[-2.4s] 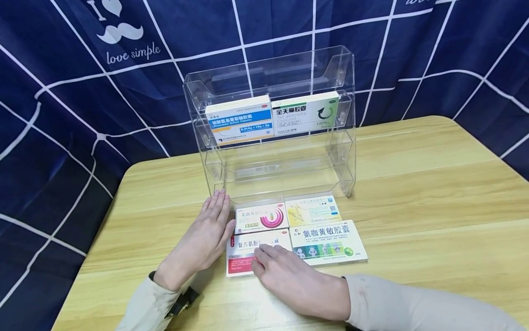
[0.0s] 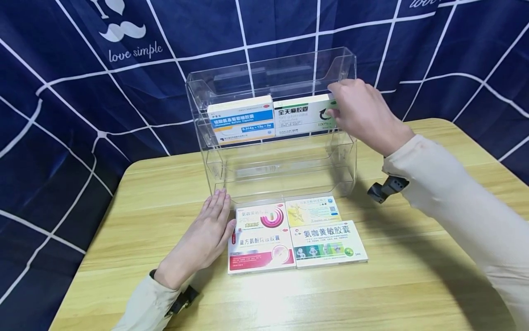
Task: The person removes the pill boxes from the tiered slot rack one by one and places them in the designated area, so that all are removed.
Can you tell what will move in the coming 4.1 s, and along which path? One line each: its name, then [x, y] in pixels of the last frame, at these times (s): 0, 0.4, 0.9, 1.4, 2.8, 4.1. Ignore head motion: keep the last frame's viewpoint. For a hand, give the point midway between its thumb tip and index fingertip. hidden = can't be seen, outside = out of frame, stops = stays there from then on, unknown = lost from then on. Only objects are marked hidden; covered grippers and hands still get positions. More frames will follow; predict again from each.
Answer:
white and green pill box with arrow logo: [306, 115] [307, 112] [319, 97] [325, 91] [339, 217] [340, 259]
right hand: [341, 106] [344, 104] [360, 72] [374, 77] [382, 201] [382, 242]

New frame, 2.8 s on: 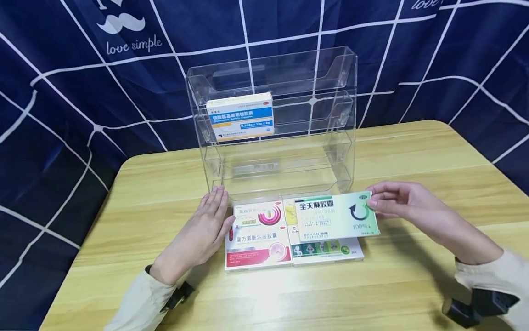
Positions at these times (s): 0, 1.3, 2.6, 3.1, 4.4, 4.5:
white and green pill box with arrow logo: [336, 216] [337, 258] [338, 288] [336, 289] stops
right hand: [379, 201] [379, 241] [376, 265] [347, 311] [342, 292] [342, 268]

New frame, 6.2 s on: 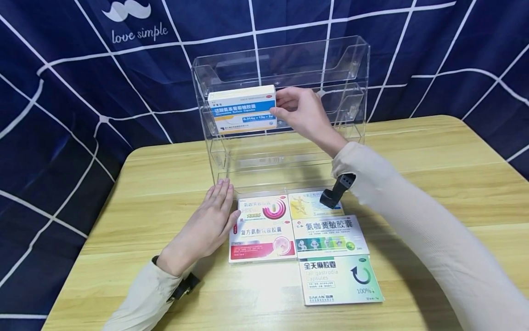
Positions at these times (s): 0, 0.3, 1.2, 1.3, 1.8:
blue, white and orange pill box: [243, 110] [243, 109] [246, 96] [248, 95] [256, 101]
right hand: [280, 103] [280, 102] [285, 90] [286, 88] [297, 95]

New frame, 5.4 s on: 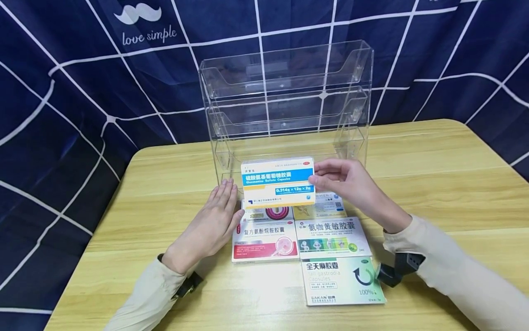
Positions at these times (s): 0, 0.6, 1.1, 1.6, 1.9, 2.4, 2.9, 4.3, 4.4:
blue, white and orange pill box: [278, 183] [279, 199] [277, 215] [272, 233] [271, 251] [269, 276] [268, 292] [270, 286] [270, 286]
right hand: [319, 175] [321, 190] [319, 205] [314, 223] [311, 238] [308, 262] [302, 271] [278, 329] [278, 329]

